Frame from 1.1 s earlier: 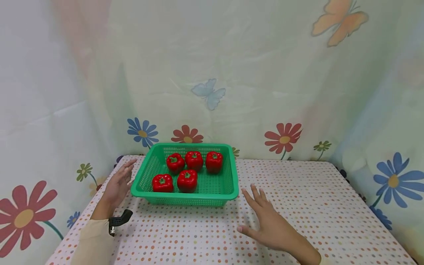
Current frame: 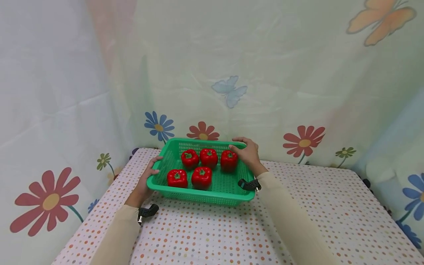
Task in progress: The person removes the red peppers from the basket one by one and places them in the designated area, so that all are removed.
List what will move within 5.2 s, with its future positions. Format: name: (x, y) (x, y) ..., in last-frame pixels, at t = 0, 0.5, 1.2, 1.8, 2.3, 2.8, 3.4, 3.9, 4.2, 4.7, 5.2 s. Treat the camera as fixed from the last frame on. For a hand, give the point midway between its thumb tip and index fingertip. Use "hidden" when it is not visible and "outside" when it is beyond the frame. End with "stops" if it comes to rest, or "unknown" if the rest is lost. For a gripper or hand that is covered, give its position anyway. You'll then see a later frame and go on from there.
red bell pepper: (229, 160) (229, 160) (229, 159) (231, 146) (237, 144) (255, 141) (265, 156) (265, 159) stops
right hand: (240, 143) (240, 153) (241, 156) (241, 145) (248, 141) (268, 138) (278, 152) (278, 156) (277, 156) (276, 142) (237, 133)

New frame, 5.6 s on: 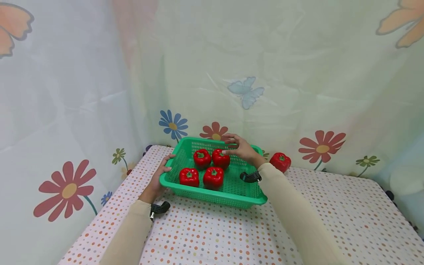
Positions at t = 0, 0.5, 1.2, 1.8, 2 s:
right hand: (233, 144) (231, 155) (229, 157) (230, 151) (231, 149)

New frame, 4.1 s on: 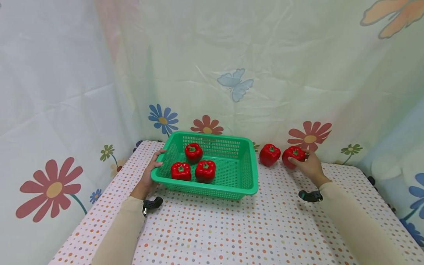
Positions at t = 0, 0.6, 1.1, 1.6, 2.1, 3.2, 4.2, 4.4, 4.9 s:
right hand: (307, 154) (309, 147) (273, 126) (230, 135) (213, 157) (213, 170) (212, 163) (212, 165) (211, 169)

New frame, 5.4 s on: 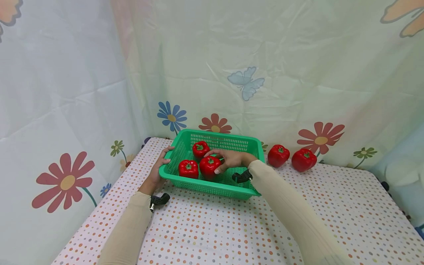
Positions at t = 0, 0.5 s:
red bell pepper: (211, 166) (209, 155)
right hand: (219, 165) (218, 155)

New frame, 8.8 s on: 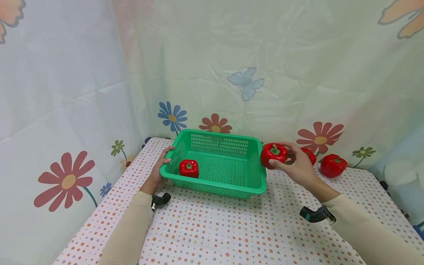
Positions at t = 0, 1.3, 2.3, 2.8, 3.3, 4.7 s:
red bell pepper: (274, 155) (279, 179) stops
red bell pepper: (189, 169) (189, 169) (189, 169) (189, 169) (189, 168) (210, 156)
right hand: (284, 153) (289, 174) (217, 159) (199, 161) (198, 167) (220, 155)

